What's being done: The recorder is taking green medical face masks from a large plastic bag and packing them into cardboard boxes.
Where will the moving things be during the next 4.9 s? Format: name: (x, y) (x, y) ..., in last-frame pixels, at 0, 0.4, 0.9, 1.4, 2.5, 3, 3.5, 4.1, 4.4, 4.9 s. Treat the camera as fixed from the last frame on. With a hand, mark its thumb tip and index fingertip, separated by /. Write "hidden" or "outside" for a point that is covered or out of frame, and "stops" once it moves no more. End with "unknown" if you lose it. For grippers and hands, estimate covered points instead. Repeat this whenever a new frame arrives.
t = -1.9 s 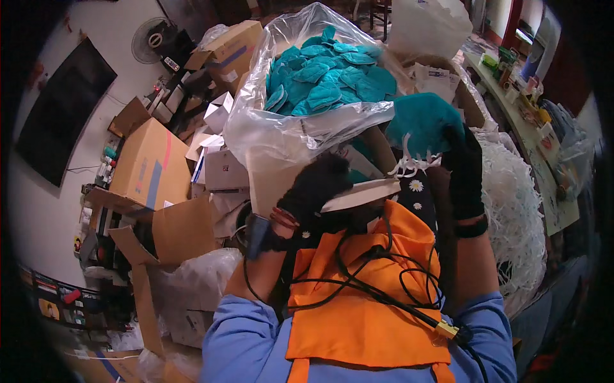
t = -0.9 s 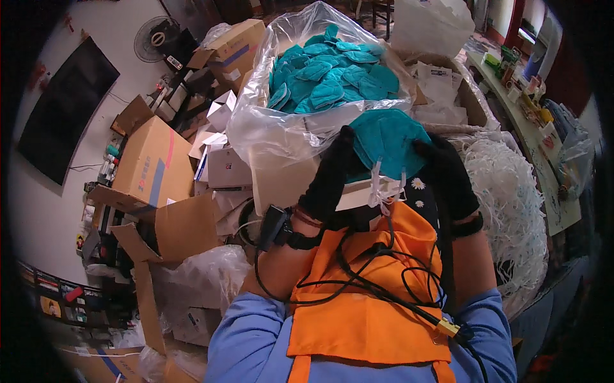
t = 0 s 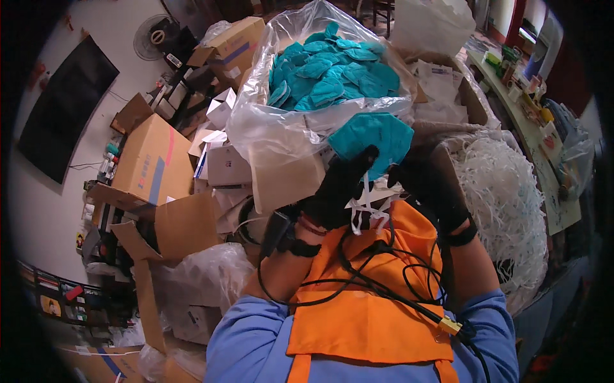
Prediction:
stack of teal face masks: (372, 142) (379, 164) (414, 161) (396, 163) (415, 199) (383, 79) stops
bunch of white ear straps: (369, 204) (419, 200) (402, 234) (419, 203) (523, 164) (441, 201) (428, 180) (434, 175) (433, 174) (379, 178)
left hand: (370, 151)/(379, 155) (391, 187)/(393, 165) (412, 196)/(417, 183) (394, 202)/(394, 162) (400, 221)/(401, 191) (381, 115)/(394, 104) (410, 203)/(424, 187) (425, 207)/(430, 196) (417, 212)/(424, 206) (379, 202)/(379, 184)
right hand: (394, 175)/(391, 162) (445, 156)/(430, 148) (447, 177)/(440, 163) (425, 162)/(423, 146) (537, 154)/(535, 151) (461, 173)/(448, 166) (448, 142)/(434, 136) (452, 141)/(439, 128) (453, 139)/(440, 128) (489, 145)/(478, 132)

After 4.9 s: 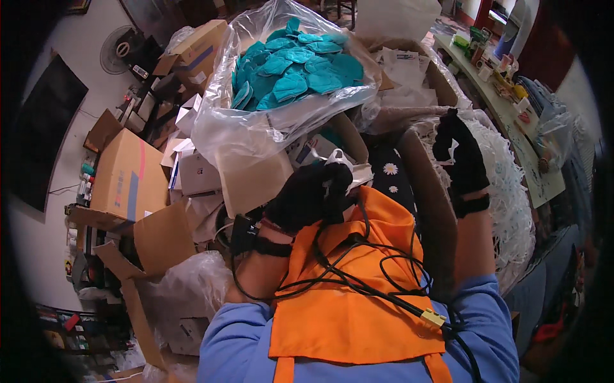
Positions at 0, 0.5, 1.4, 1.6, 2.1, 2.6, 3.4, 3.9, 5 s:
bunch of white ear straps: (345, 170) (378, 159) (379, 179) (380, 191) (382, 221) (398, 241) (396, 231) (406, 262) (408, 192)
left hand: (348, 195)/(346, 177) (394, 193)/(400, 164) (358, 185)/(377, 185) (355, 193)/(373, 191) (371, 233)/(374, 236) (369, 252)/(377, 251) (359, 271)/(371, 253) (337, 293)/(339, 288) (221, 220)/(220, 209)
right hand: (459, 126)/(447, 113) (404, 133)/(398, 122) (397, 162)/(387, 142) (374, 203)/(362, 195) (383, 227)/(380, 221) (387, 241)/(378, 236) (395, 211)/(380, 219) (415, 217)/(414, 243) (435, 148)/(416, 128)

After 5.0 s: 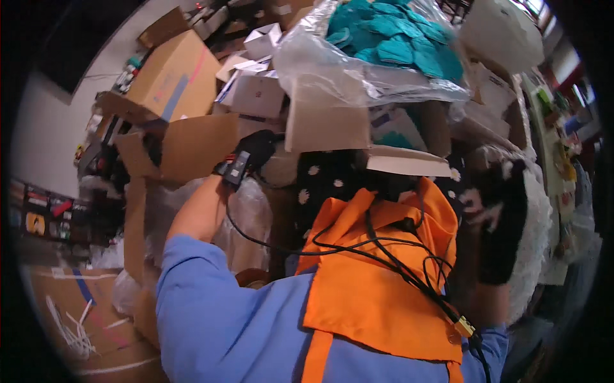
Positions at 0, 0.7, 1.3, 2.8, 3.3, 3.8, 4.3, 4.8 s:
bunch of white ear straps: (482, 207) (463, 181) (454, 186) hidden hidden hidden hidden hidden
stack of teal face masks: hidden hidden hidden hidden hidden hidden (401, 119) (387, 132)
small open cardboard box: (403, 136) (403, 136) (403, 136) (403, 136) (403, 136) (394, 148) stops
left hand: (271, 147)/(275, 136) (444, 208)/(447, 189) (433, 205)/(447, 183) (281, 132)/(281, 126) (393, 123)/(401, 116) (398, 145)/(396, 145) (393, 151)/(393, 146) (392, 156)/(393, 158)
right hand: (521, 182)/(511, 156) (501, 166)/(474, 140) (472, 170)/(460, 168) (562, 199)/(567, 189) (545, 181)/(552, 170) (447, 139)/(446, 126) (395, 142)/(393, 126) (402, 133)/(401, 115)

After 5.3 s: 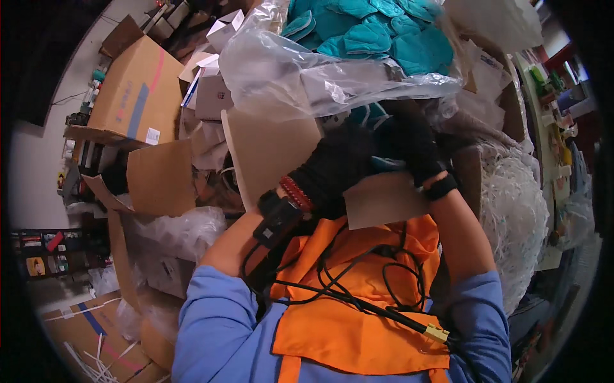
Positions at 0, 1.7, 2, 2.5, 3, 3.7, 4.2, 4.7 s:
stack of teal face masks: (376, 134) (440, 208) (431, 186) (509, 154) (475, 184) (459, 186) (407, 259) (432, 176)
bunch of white ear straps: (372, 116) (390, 232) (384, 222) (435, 179) (446, 228) (371, 249) (229, 131) (423, 229)
small open cardboard box: (366, 155) (388, 216) stops
left hand: (368, 155)/(367, 149) (401, 195)/(412, 170) (407, 174)/(409, 152) (404, 206)/(409, 186) (428, 186)/(441, 137) (423, 215)/(432, 210) (234, 85)/(236, 109) (420, 187)/(421, 176)
right hand: (385, 122)/(387, 102) (443, 241)/(459, 217) (441, 220)/(459, 192) (495, 193)/(494, 180) (492, 190)/(489, 168) (448, 196)/(446, 180) (411, 248)/(416, 224) (427, 211)/(426, 198)

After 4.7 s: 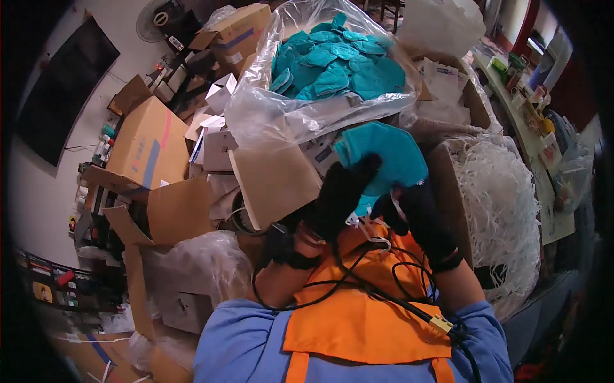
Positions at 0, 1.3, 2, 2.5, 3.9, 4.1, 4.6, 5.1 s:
stack of teal face masks: (382, 156) (377, 76) stops
bunch of white ear straps: (395, 205) (438, 177) (395, 151) (415, 160) (436, 163) (430, 169) (419, 174) (414, 176)
left hand: (380, 170)/(382, 166) (368, 93)/(379, 87) (384, 158)/(394, 132) (395, 196)/(400, 189) (338, 142)/(345, 142) (389, 167)/(393, 157) (421, 206)/(426, 180) (411, 190)/(419, 182)
right hand: (392, 188)/(391, 181) (455, 145)/(444, 132) (400, 148)/(395, 143) (423, 129)/(411, 128) (454, 130)/(451, 106) (448, 128)/(445, 108) (444, 131)/(437, 115) (437, 134)/(430, 118)

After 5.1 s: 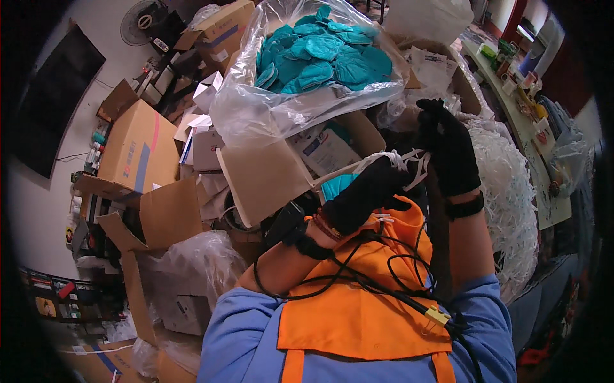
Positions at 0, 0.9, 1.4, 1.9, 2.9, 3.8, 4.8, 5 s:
single teal face mask: (341, 189) (341, 189) (341, 189) (341, 189) (341, 189) (341, 189) (343, 194) (353, 158)
bunch of white ear straps: (405, 165) (410, 184) (385, 203) (436, 309) hidden hidden hidden hidden
left hand: (402, 180)/(410, 171) (394, 204)/(397, 191) (373, 212)/(380, 199) (361, 275)/(377, 270) (232, 185)/(226, 175) (342, 130)/(345, 122) (347, 125)/(342, 114) (340, 110)/(339, 100)
right hand: (427, 122)/(419, 106) (431, 134)/(438, 103) (382, 217)/(374, 203) (395, 305)/(374, 289) (506, 126)/(505, 111) (409, 152)/(400, 140) (377, 203)/(373, 188) (396, 155)/(393, 141)

